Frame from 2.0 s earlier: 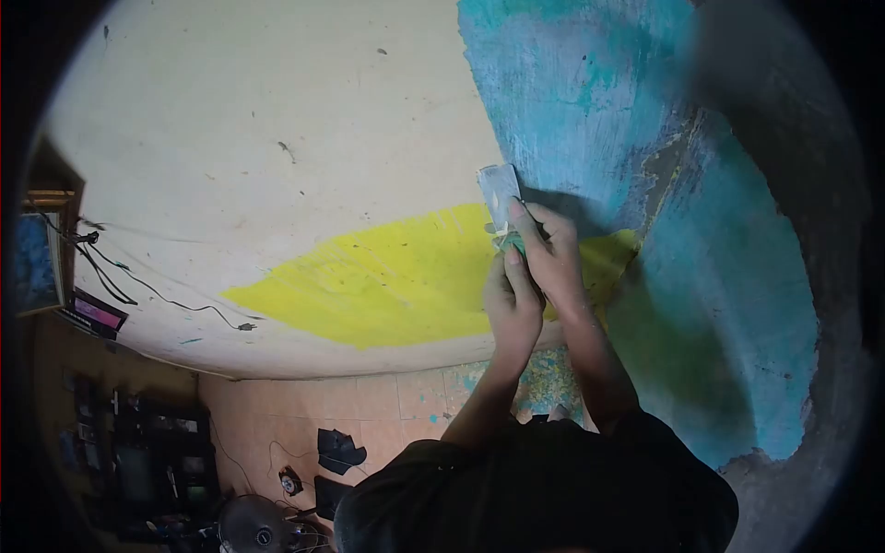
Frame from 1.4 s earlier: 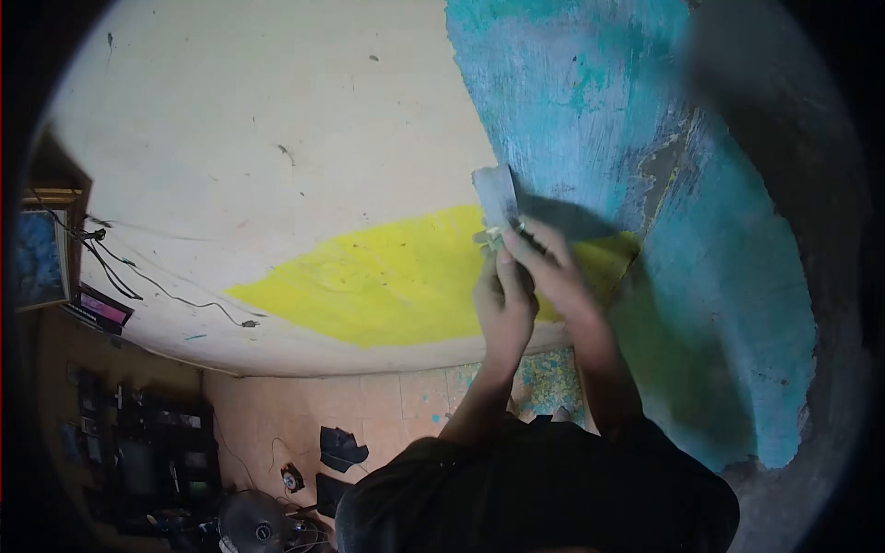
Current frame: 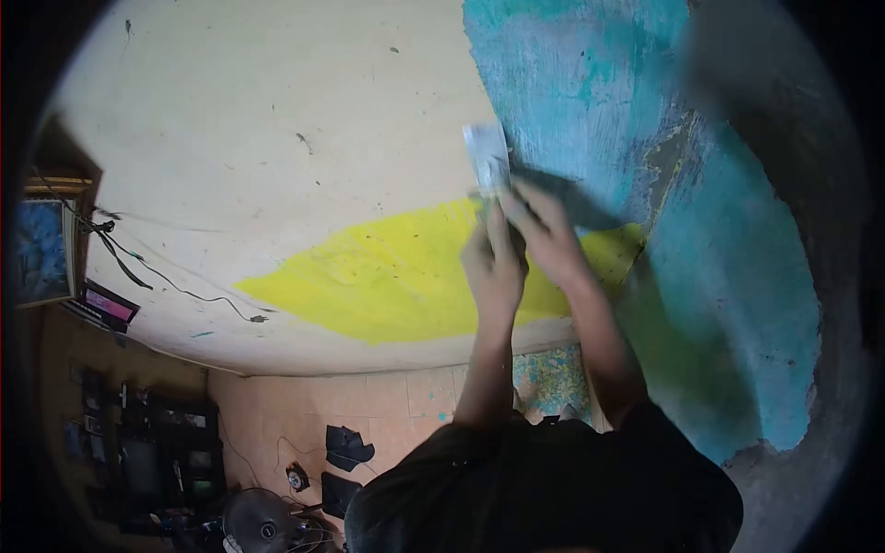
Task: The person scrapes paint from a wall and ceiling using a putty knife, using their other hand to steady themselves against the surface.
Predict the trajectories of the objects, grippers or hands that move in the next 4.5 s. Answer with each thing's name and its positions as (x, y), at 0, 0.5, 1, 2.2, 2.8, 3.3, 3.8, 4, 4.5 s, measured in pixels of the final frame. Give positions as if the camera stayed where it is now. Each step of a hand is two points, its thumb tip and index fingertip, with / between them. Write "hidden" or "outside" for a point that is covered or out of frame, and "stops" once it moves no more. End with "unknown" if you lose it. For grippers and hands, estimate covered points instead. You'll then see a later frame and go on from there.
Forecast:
putty knife with green handle: (492, 182) (500, 231) (499, 193) (502, 210) (501, 174) (520, 199) (507, 206) (495, 158) (509, 202)
left hand: (492, 209)/(515, 232) (501, 253)/(521, 268) (498, 218)/(520, 231) (506, 234)/(526, 261) (503, 200)/(527, 231) (520, 227)/(542, 248) (506, 221)/(529, 245) (497, 191)/(520, 216) (509, 225)/(538, 241)
right hand: (503, 195)/(488, 193) (510, 242)/(500, 241) (513, 209)/(495, 210) (517, 228)/(501, 231) (521, 184)/(509, 199) (536, 222)/(524, 225) (519, 208)/(510, 212) (512, 172)/(500, 173) (519, 215)/(511, 219)

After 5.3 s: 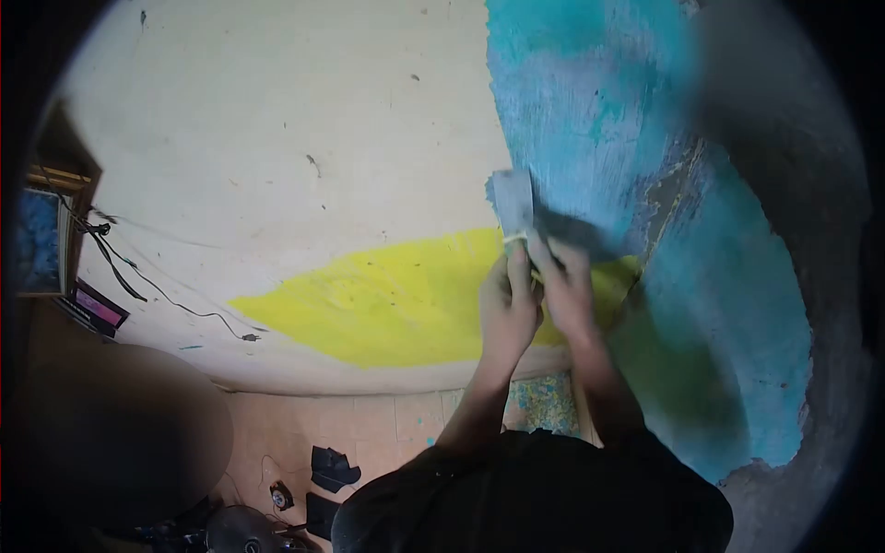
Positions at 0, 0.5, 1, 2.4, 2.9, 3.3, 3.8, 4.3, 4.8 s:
putty knife with green handle: (517, 229) (517, 215) (517, 232) (547, 287) (569, 274) (577, 266) (566, 271) (564, 269) (574, 273)
left hand: (519, 248)/(543, 267) (519, 242)/(541, 265) (520, 254)/(536, 266) (539, 303)/(569, 321) (558, 282)/(592, 295) (555, 259)/(597, 273) (547, 264)/(580, 275) (547, 264)/(581, 275) (552, 265)/(589, 272)
right hand: (532, 244)/(521, 251) (533, 225)/(522, 230) (528, 219)/(522, 239) (550, 277)/(550, 277) (611, 295)/(597, 284) (666, 292)/(645, 288) (669, 304)/(650, 294) (677, 312)/(660, 301) (588, 299)/(597, 269)

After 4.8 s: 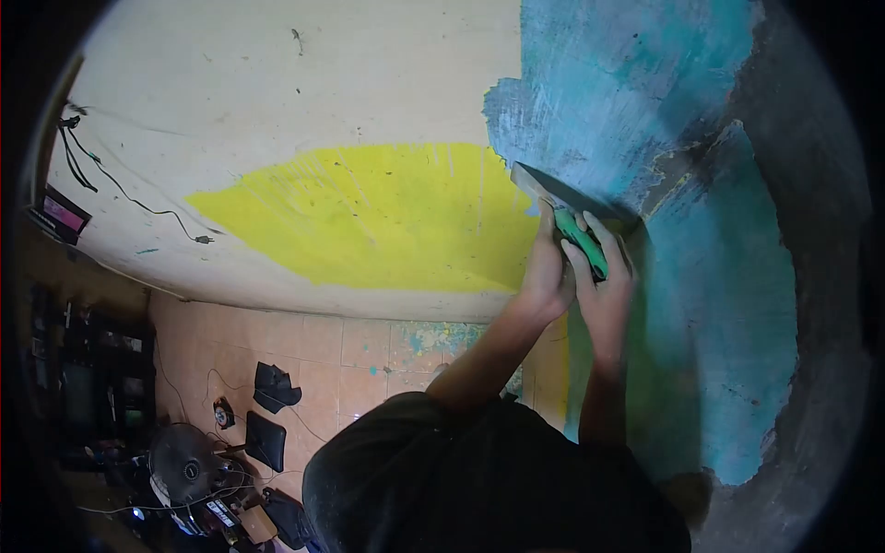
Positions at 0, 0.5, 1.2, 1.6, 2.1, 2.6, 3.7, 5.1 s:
putty knife with green handle: (561, 217) (543, 183) (482, 191) (533, 189) (529, 200) (576, 203) (454, 220) (552, 222)
left hand: (539, 203)/(577, 221) (340, 209)/(294, 212) (330, 196)/(283, 211) (334, 195)/(289, 206) (332, 198)/(289, 212) (332, 193)/(283, 210) stops
right hand: (571, 248)/(589, 219) (572, 206)/(576, 188) (511, 210)/(512, 192) (566, 215)/(562, 192) (561, 228)/(559, 205) (589, 235)/(594, 211) (487, 242)/(487, 223) (570, 247)/(578, 232)

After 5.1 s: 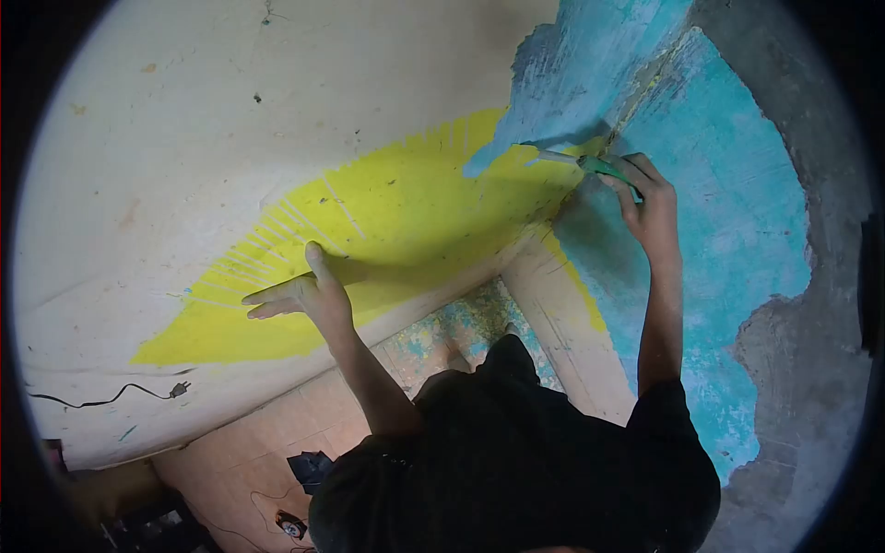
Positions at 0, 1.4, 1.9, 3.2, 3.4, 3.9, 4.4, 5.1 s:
putty knife with green handle: (582, 162) (519, 189) (504, 202) (513, 190) (514, 184) (527, 178) (500, 143) (499, 214)
right hand: (612, 178)/(612, 161) (547, 199)/(547, 184) (531, 216)/(529, 206) (530, 223)/(520, 218) (533, 216)/(523, 213) (556, 197)/(546, 194) (525, 176)/(523, 167) (517, 236)/(511, 235)

